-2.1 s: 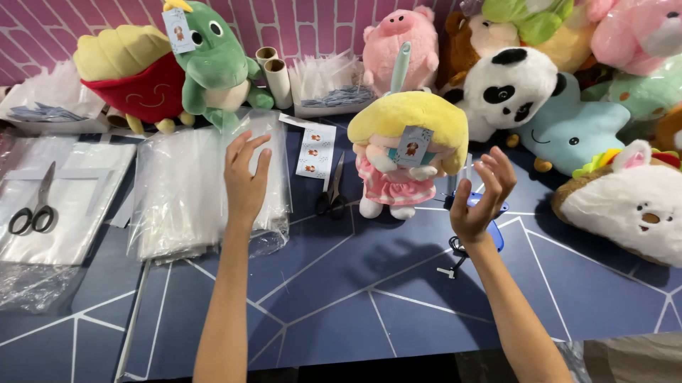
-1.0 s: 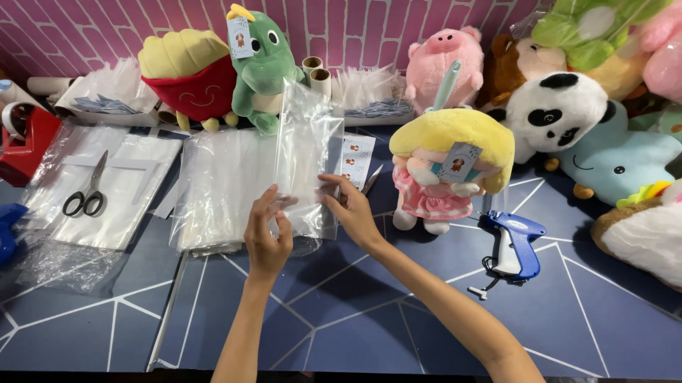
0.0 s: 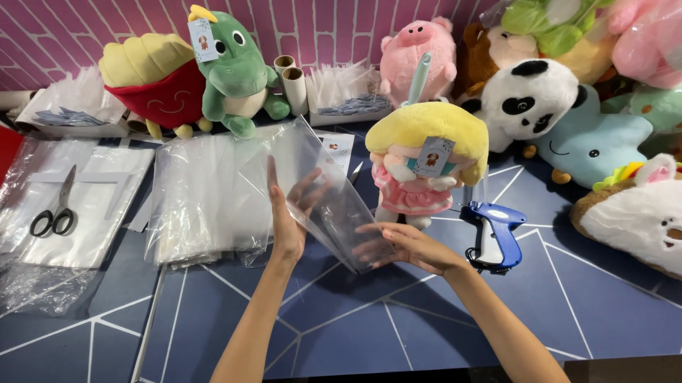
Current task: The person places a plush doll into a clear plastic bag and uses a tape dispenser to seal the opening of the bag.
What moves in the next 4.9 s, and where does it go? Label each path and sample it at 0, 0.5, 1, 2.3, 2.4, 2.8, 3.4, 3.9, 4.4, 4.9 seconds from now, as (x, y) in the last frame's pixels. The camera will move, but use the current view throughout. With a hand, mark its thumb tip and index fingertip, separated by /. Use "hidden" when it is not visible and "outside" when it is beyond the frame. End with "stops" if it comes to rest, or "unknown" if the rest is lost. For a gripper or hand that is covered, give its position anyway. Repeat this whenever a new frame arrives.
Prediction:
clear plastic bag: (325, 197) (364, 208) (372, 215) (373, 235) (373, 235) (385, 242) (412, 243) (397, 248) (409, 256) (406, 258)
left hand: (268, 187)/(270, 158) (278, 181)/(285, 181) (314, 194)/(327, 186) (305, 200)/(305, 187) (307, 199)/(306, 189) (327, 197)/(332, 198) (350, 210)/(363, 208) (350, 224)/(374, 182) (361, 246)/(379, 191) (358, 247)/(376, 191)
right hand: (383, 229)/(358, 230) (434, 213)/(419, 202) (443, 204)/(421, 205) (430, 224)/(418, 200) (429, 221)/(418, 208) (446, 201)/(451, 167) (478, 204)/(470, 185) (451, 221)/(453, 220) (464, 212)/(466, 189) (446, 164)/(462, 122)

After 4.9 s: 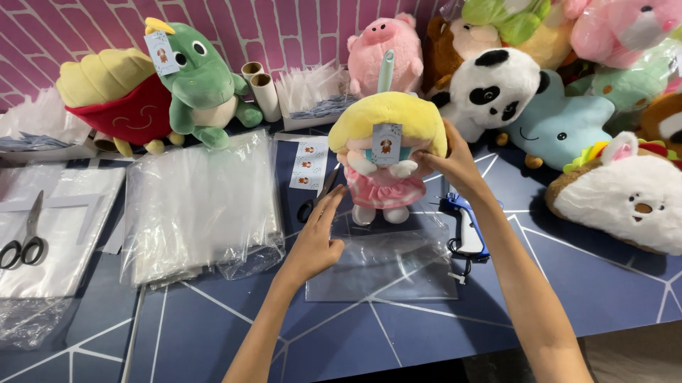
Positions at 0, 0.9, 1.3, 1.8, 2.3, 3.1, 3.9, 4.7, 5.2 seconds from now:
blonde plush doll in pink dress: (387, 153) (369, 167) (369, 171) (356, 177) (362, 189) (363, 192) stops
clear plastic bag: (380, 254) (382, 251) (371, 250) (366, 242) (363, 239) (359, 243) (362, 253) (360, 249) (361, 247)
left hand: (333, 248)/(347, 190) (333, 224)/(335, 187) (363, 240)/(339, 179) (368, 208)/(318, 170) (359, 208)/(292, 158) (336, 197)/(304, 164) (316, 198)/(325, 197) (330, 204)/(330, 201) (330, 203)/(331, 199)
right hand: (415, 157)/(427, 114) (396, 183)/(420, 137) (397, 176)/(411, 138) (384, 164)/(395, 131) (406, 204)/(414, 174) (398, 223)/(404, 224) (399, 207)/(393, 200) (409, 211)/(404, 216) (403, 207)/(403, 202)

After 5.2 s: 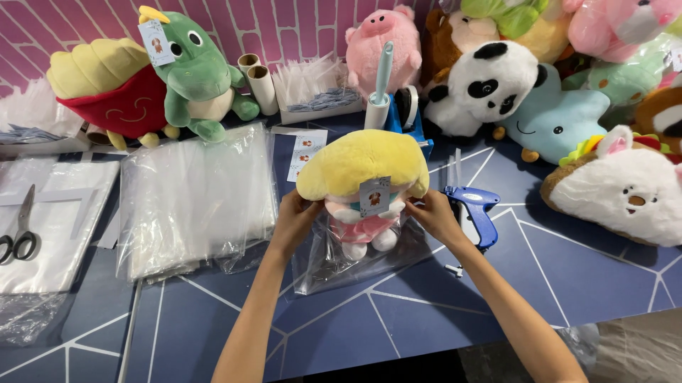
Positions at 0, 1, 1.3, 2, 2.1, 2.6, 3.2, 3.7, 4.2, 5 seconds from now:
blonde plush doll in pink dress: (363, 189) (359, 187) (365, 184) (359, 184) (359, 182) (360, 177) (356, 177) (348, 175) stops
clear plastic bag: (360, 242) (362, 226) (361, 224) (359, 215) (358, 210) (358, 207) (356, 207) (353, 206) (352, 203) (346, 203)
left hand: (329, 197)/(330, 193) (309, 182)/(318, 165) (307, 170)/(319, 154) (305, 155)/(317, 159) (309, 152)/(317, 144) (297, 153)/(301, 138) (311, 155)/(310, 146) (294, 184)/(297, 178) (294, 170)/(296, 169) (300, 147)/(291, 148)
right hand: (402, 202)/(402, 196) (401, 164)/(396, 166) (426, 142)/(406, 163) (407, 150)/(410, 174) (406, 145)/(409, 169) (415, 143)/(409, 153) (347, 164)/(345, 126) (345, 163)/(346, 128) (347, 158)/(348, 123) (353, 146)/(352, 121)

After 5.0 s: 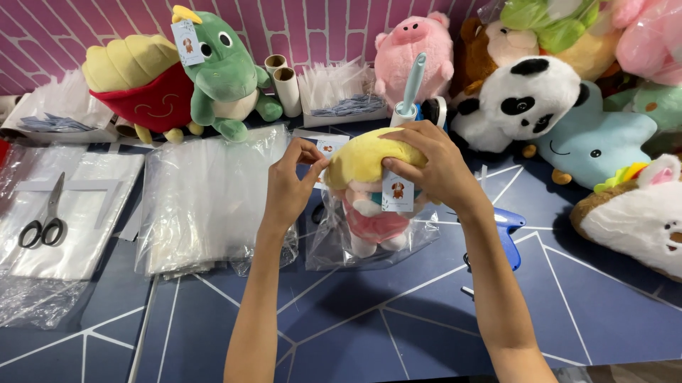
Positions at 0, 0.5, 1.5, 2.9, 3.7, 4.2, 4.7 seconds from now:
left hand: (328, 159)/(318, 159) (368, 199)/(347, 128) (363, 186)/(345, 140) (350, 180)/(334, 140) (352, 181)/(334, 142) (356, 182)/(343, 145) (352, 163)/(321, 121)
right hand: (382, 163)/(383, 136) (362, 174)/(373, 128) (406, 206)/(407, 197) (421, 196)/(422, 194) (438, 174)/(432, 173) (445, 143)/(438, 146) (425, 171)/(416, 140)

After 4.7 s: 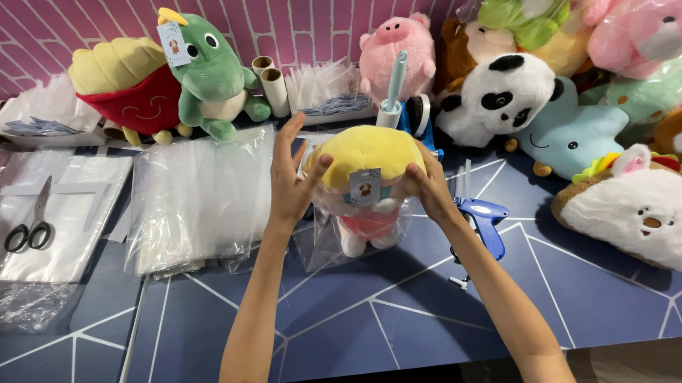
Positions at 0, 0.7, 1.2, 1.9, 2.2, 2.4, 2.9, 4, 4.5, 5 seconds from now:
blonde plush doll in pink dress: (367, 185) (367, 189) (370, 190) (381, 186) (377, 187) (374, 189) (371, 190) (373, 195) (374, 203) (369, 196)
clear plastic bag: (361, 210) (365, 204) (368, 197) (376, 188) (374, 189) (371, 188) (372, 186) (374, 188) (375, 191) (372, 178)
left hand: (334, 154)/(303, 115) (339, 167)/(326, 119) (339, 166)/(307, 108) (335, 176)/(333, 141) (323, 168)/(333, 167) (319, 164)/(328, 174) (323, 158)/(319, 157) (366, 199)/(347, 172) (377, 192)/(360, 171) (352, 170)/(337, 166)
right hand: (407, 162)/(398, 134) (411, 162)/(399, 135) (440, 171)/(432, 108) (433, 163)/(416, 126) (434, 160)/(411, 134) (431, 166)/(408, 137) (436, 155)/(414, 138) (430, 148)/(413, 150) (425, 150)/(416, 148) (455, 178)/(409, 126)

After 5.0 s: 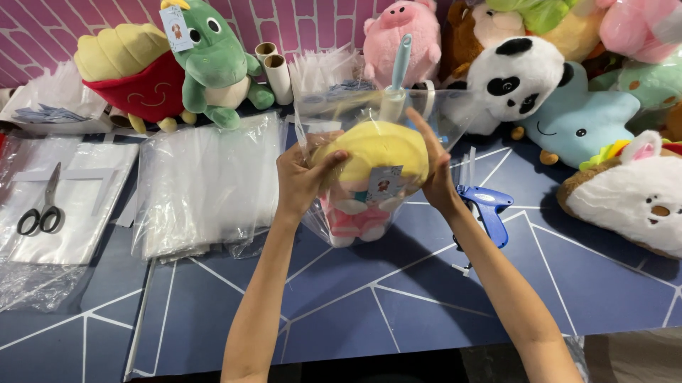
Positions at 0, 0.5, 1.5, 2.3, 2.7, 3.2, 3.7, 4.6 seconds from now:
blonde plush doll in pink dress: (370, 179) (367, 174) (383, 173) (369, 173) (370, 171) (385, 161) (390, 157) (372, 169)
clear plastic bag: (373, 161) (372, 153) (381, 147) (374, 147) (378, 147) (393, 134) (397, 131) (369, 147)
left hand: (353, 151)/(339, 148) (338, 187)/(330, 135) (364, 141)/(361, 139) (354, 175)/(327, 124) (354, 159)/(340, 130) (326, 211)/(329, 178) (329, 222)/(324, 182) (352, 163)/(334, 129)
right hand: (456, 160)/(413, 109) (426, 138)/(405, 119) (424, 113)/(420, 124) (421, 137)/(410, 131) (425, 133)/(414, 140) (450, 128)/(434, 127) (460, 128)/(444, 125) (409, 208)/(411, 199)

